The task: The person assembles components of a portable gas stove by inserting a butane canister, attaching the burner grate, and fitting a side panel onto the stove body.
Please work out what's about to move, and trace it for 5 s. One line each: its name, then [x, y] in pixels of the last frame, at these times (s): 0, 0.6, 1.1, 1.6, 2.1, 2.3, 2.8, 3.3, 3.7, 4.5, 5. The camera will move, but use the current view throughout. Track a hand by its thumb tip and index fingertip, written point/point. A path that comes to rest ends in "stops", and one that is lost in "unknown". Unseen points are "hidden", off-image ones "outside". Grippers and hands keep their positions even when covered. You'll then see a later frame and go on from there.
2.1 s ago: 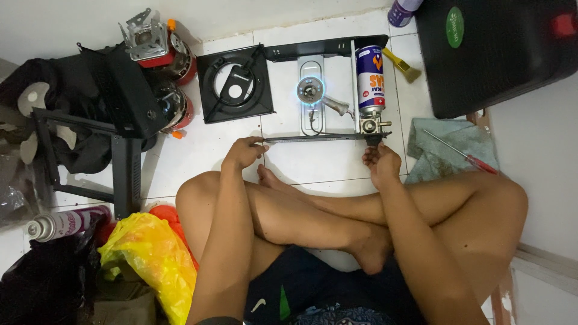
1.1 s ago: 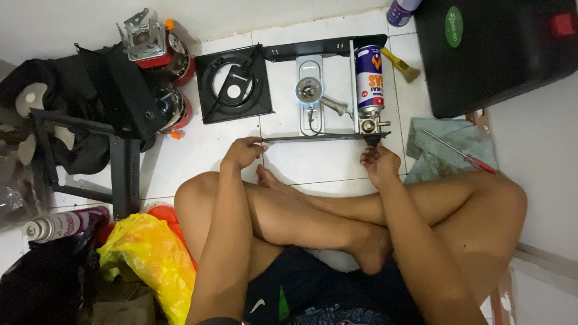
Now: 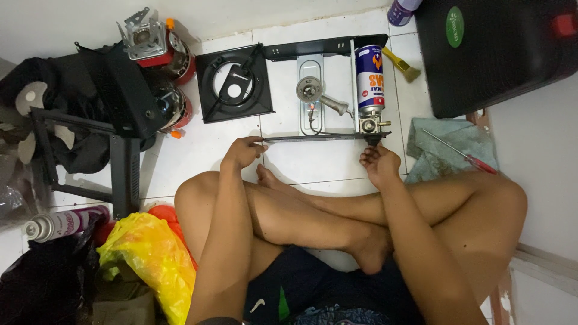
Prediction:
left hand: [266, 149]/[262, 141] [265, 149]/[262, 141] [266, 149]/[262, 141] [265, 149]/[261, 140] [267, 150]/[263, 141] [267, 152]/[264, 143] [273, 171]/[272, 159] [275, 199]/[277, 187] [224, 222]/[224, 210] [269, 225]/[271, 212] [277, 223]/[281, 214]
right hand: [378, 146]/[371, 146] [379, 145]/[371, 147] [377, 145]/[371, 147] [367, 146]/[380, 143] [370, 145]/[375, 149] [361, 159]/[363, 159] [335, 195]/[349, 196] [340, 186]/[355, 192] [362, 226]/[376, 214] [349, 261]/[361, 224] outside/[566, 276]

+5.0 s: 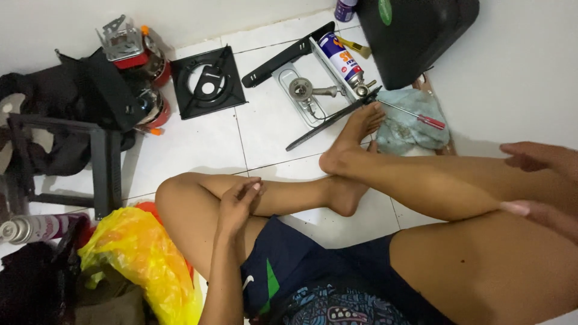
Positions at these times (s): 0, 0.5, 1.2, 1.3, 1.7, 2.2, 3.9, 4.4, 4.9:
portable gas stove body with burner: [308, 88] [308, 86] [284, 80] stops
blue, white and orange butane canister: [341, 60] [341, 60] [341, 60] [341, 60] [341, 60] [323, 73] hidden [352, 28] [357, 16]
left hand: [257, 185]/[260, 180] [286, 144]/[286, 145] [239, 131]/[238, 122] [238, 135]/[229, 126] [292, 143]/[287, 144] [318, 126]/[317, 130] [312, 135]/[319, 132] [313, 140]/[321, 136] [318, 145]/[322, 145]
right hand: [488, 209]/[489, 158] [497, 154]/[480, 115] [350, 108]/[347, 95] [348, 107]/[348, 94] [351, 86]/[353, 81] [324, 69]/[337, 71] unknown

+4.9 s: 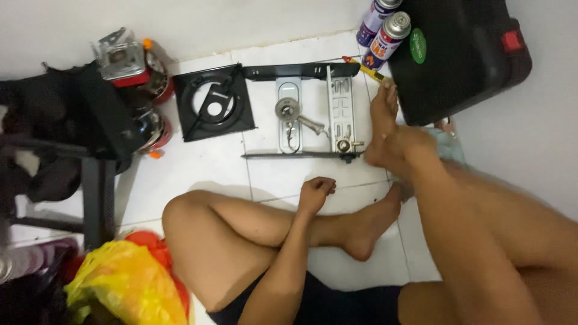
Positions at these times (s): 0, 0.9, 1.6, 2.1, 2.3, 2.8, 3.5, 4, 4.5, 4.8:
small black control knob: [348, 159] [348, 159] [348, 159] [344, 160] [344, 160] [342, 169] [264, 147] [210, 114] [213, 110] [213, 110]
left hand: [330, 183]/[334, 182] [275, 183]/[279, 176] [240, 199]/[242, 197] [320, 164]/[321, 153] [319, 160]/[322, 155] [322, 155]/[325, 155] [273, 153]/[268, 143] [225, 113]/[209, 106] [219, 118]/[215, 113] [248, 162]/[247, 156]
right hand: [372, 146]/[403, 131] [336, 260]/[350, 242] [321, 234]/[328, 218] [343, 167]/[348, 174] [346, 165]/[348, 176] [343, 170]/[346, 179] [324, 184]/[326, 185] [318, 180]/[321, 183] [322, 177]/[322, 180] [325, 176]/[326, 178]

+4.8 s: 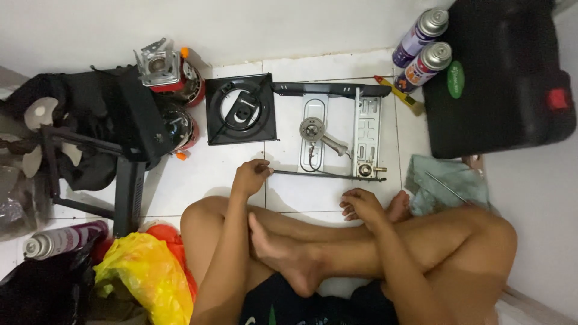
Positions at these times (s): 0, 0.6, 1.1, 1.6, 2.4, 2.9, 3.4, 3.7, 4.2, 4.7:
portable gas stove body with burner: [322, 132] [342, 146] [345, 143] [348, 142] [348, 143] [348, 143] [348, 143] [348, 143] [349, 143] [351, 158]
black square stove frame panel: [92, 181] [92, 181] [92, 181] [82, 179] [333, 151] [351, 165] [327, 169] [341, 161] [371, 158] [361, 159]
left hand: [269, 172]/[269, 165] [281, 191]/[284, 183] [133, 185]/[97, 181] [147, 191]/[131, 194] [326, 208]/[332, 206] [337, 246]/[327, 203] [246, 186]/[285, 182] [270, 175]/[305, 172] [293, 135]/[288, 128] [287, 162]/[285, 158]
right hand: [342, 197]/[343, 197] [350, 186]/[371, 188] [363, 180]/[378, 176] [370, 173]/[387, 171] [361, 180]/[370, 173] [403, 190]/[379, 175] [371, 220]/[347, 208] [368, 203]/[365, 210] [399, 195]/[395, 210] [389, 188]/[383, 211]

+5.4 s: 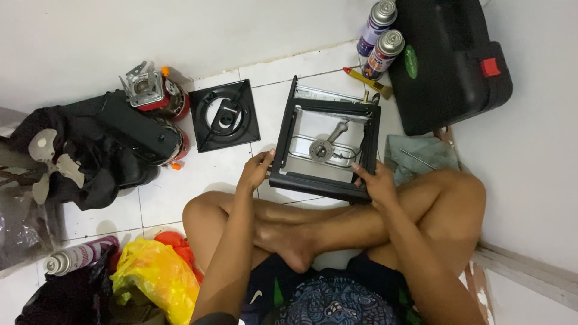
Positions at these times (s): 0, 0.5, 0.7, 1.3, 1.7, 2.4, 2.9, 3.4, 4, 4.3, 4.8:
portable gas stove body with burner: [324, 144] [325, 144] [325, 145] [323, 140] [323, 134] stops
left hand: [273, 150]/[271, 155] [279, 159]/[270, 156] [282, 160]/[273, 155] [278, 160]/[271, 170] [279, 170]/[272, 177] [276, 175]/[272, 176] [284, 171]/[269, 164] [287, 164]/[271, 151] [293, 163]/[273, 143] [289, 159]/[275, 157] [291, 153]/[275, 154]
right hand: [352, 163]/[357, 172] [343, 167]/[349, 173] [349, 168]/[357, 170] [349, 168]/[363, 168] [349, 172]/[364, 168] [346, 173]/[365, 171] [344, 170]/[363, 170] [348, 165]/[366, 157] [351, 152]/[369, 142] [352, 148]/[368, 142] [354, 142]/[367, 138]

